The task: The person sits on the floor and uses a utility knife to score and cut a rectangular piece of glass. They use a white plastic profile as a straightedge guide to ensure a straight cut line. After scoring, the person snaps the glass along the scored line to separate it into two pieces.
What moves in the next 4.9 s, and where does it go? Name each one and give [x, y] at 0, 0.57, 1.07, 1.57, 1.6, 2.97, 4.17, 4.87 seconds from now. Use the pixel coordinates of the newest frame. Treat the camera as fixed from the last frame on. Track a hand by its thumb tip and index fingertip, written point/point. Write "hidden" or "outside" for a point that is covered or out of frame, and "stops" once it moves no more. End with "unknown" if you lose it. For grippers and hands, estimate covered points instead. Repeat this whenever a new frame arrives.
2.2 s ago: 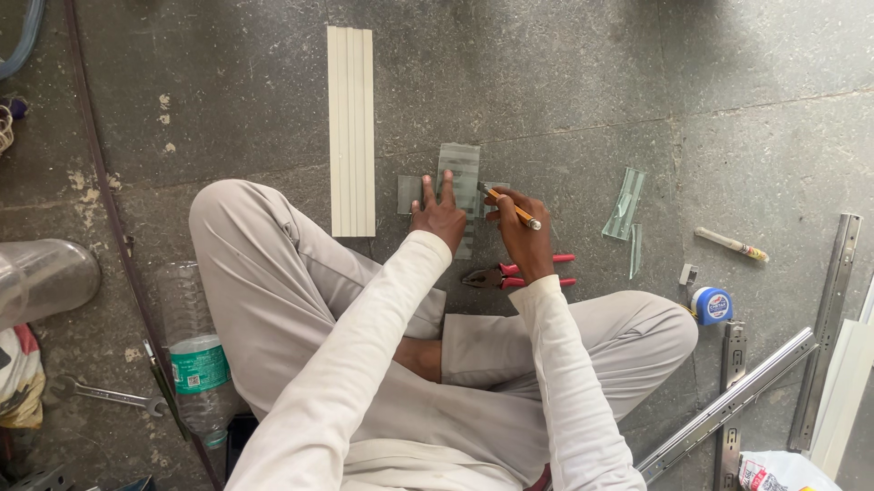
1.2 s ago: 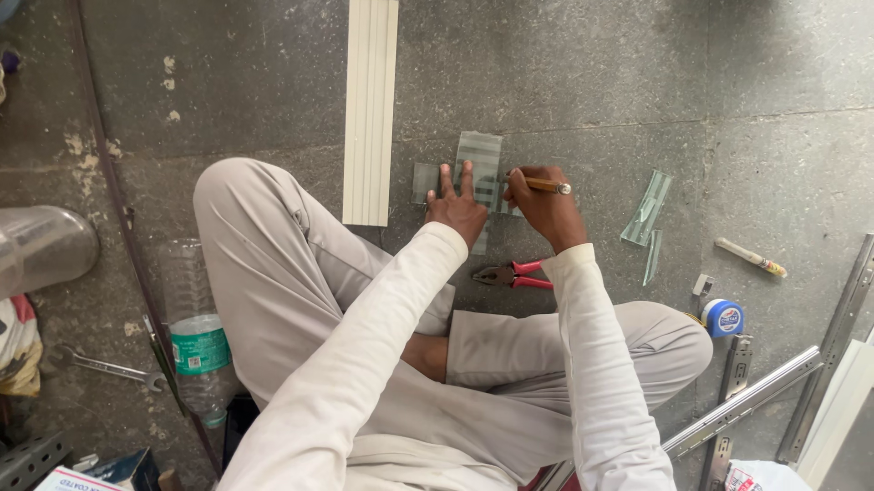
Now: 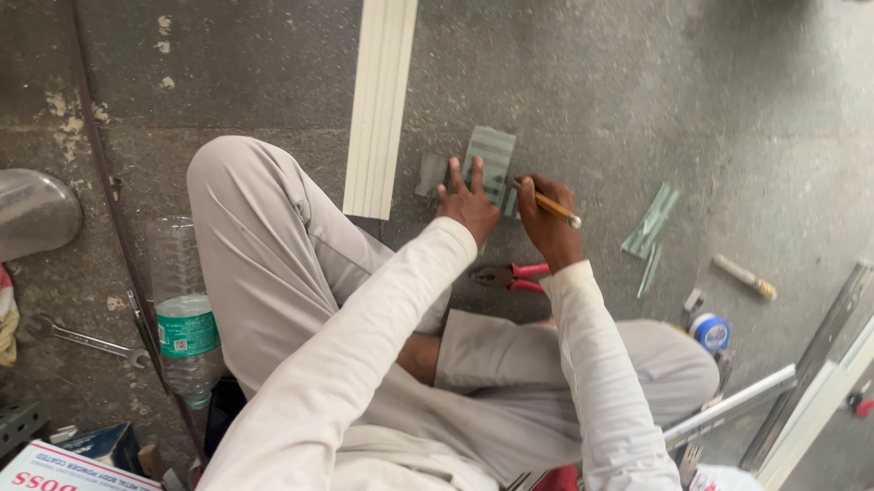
yellow-handled glass cutter: [549, 205] [546, 205] [532, 267] [562, 273] [563, 273] [554, 268] [553, 275] [549, 273]
rectangular striped glass piece: [483, 184] [483, 186] [483, 185] [474, 183] [472, 182] [458, 181] hidden [454, 189]
left hand: [471, 222]/[471, 217] [463, 235]/[463, 230] [460, 223]/[463, 220] [433, 202]/[445, 201] [431, 200]/[446, 198] [427, 201]/[453, 166] unknown
right hand: [524, 177]/[518, 181] [522, 177]/[516, 185] [521, 237]/[513, 234] [556, 242]/[543, 228] [556, 240]/[545, 226] [549, 236]/[531, 224] [550, 240]/[524, 227] [545, 239]/[520, 226]

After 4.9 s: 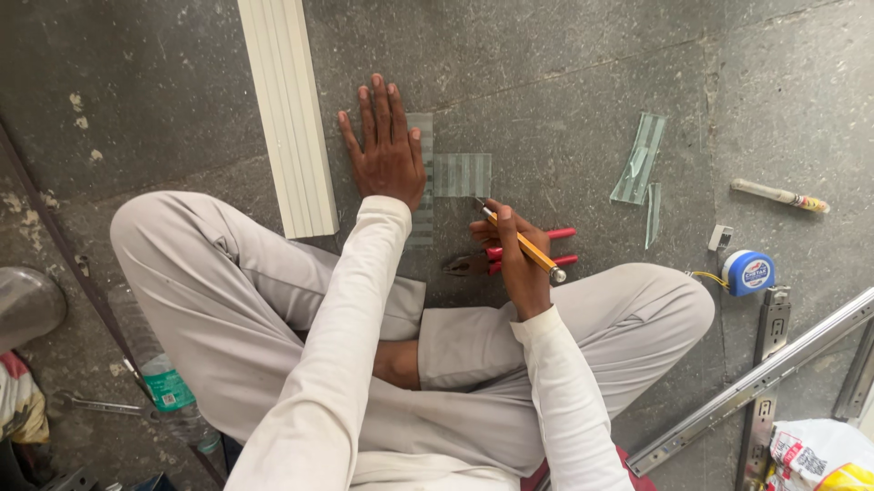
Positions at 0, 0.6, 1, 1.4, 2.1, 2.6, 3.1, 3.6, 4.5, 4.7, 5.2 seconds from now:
yellow-handled glass cutter: [526, 244] [517, 243] [510, 241] [491, 214] [463, 211] [459, 210] [460, 209] [459, 209] [453, 250] [485, 264] [469, 247]
left hand: [414, 128]/[391, 85] [414, 130]/[392, 86] [418, 133]/[395, 88] [419, 138]/[394, 91] [422, 140]/[395, 92] [420, 142]/[394, 95] [423, 144]/[396, 96] [423, 147]/[397, 99] [422, 143]/[394, 97] [421, 141]/[394, 94] [427, 133]/[397, 90]
right hand: [508, 209]/[487, 200] [507, 211]/[484, 197] [496, 216]/[480, 199] [491, 180]/[459, 173] [441, 177]/[442, 159] [441, 176]/[443, 176] [440, 171]/[449, 181] [441, 172]/[448, 179] [438, 220]/[447, 228] [460, 228]/[460, 233] [440, 224]/[468, 188]

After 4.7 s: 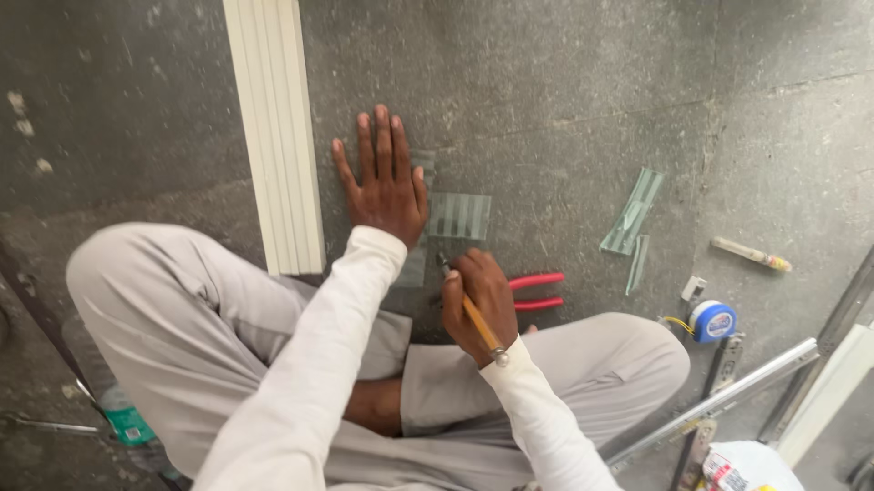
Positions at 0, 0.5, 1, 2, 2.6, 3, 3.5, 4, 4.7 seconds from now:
yellow-handled glass cutter: [475, 314] [460, 291] [445, 289] [445, 288] [438, 289] [437, 287] [440, 289] [452, 265] [445, 263]
rectangular striped glass piece: [410, 218] [408, 214] [402, 212] [392, 212] stops
left hand: [417, 169]/[394, 120] [423, 161]/[396, 114] [417, 160]/[390, 115] [399, 160]/[378, 115] stops
right hand: [453, 276]/[452, 278] [432, 265]/[464, 230] [419, 263]/[454, 224] [420, 261]/[455, 225] [415, 261]/[452, 227] [413, 260]/[450, 227] [418, 258]/[452, 228] [433, 226]/[432, 215] [429, 224]/[433, 218]

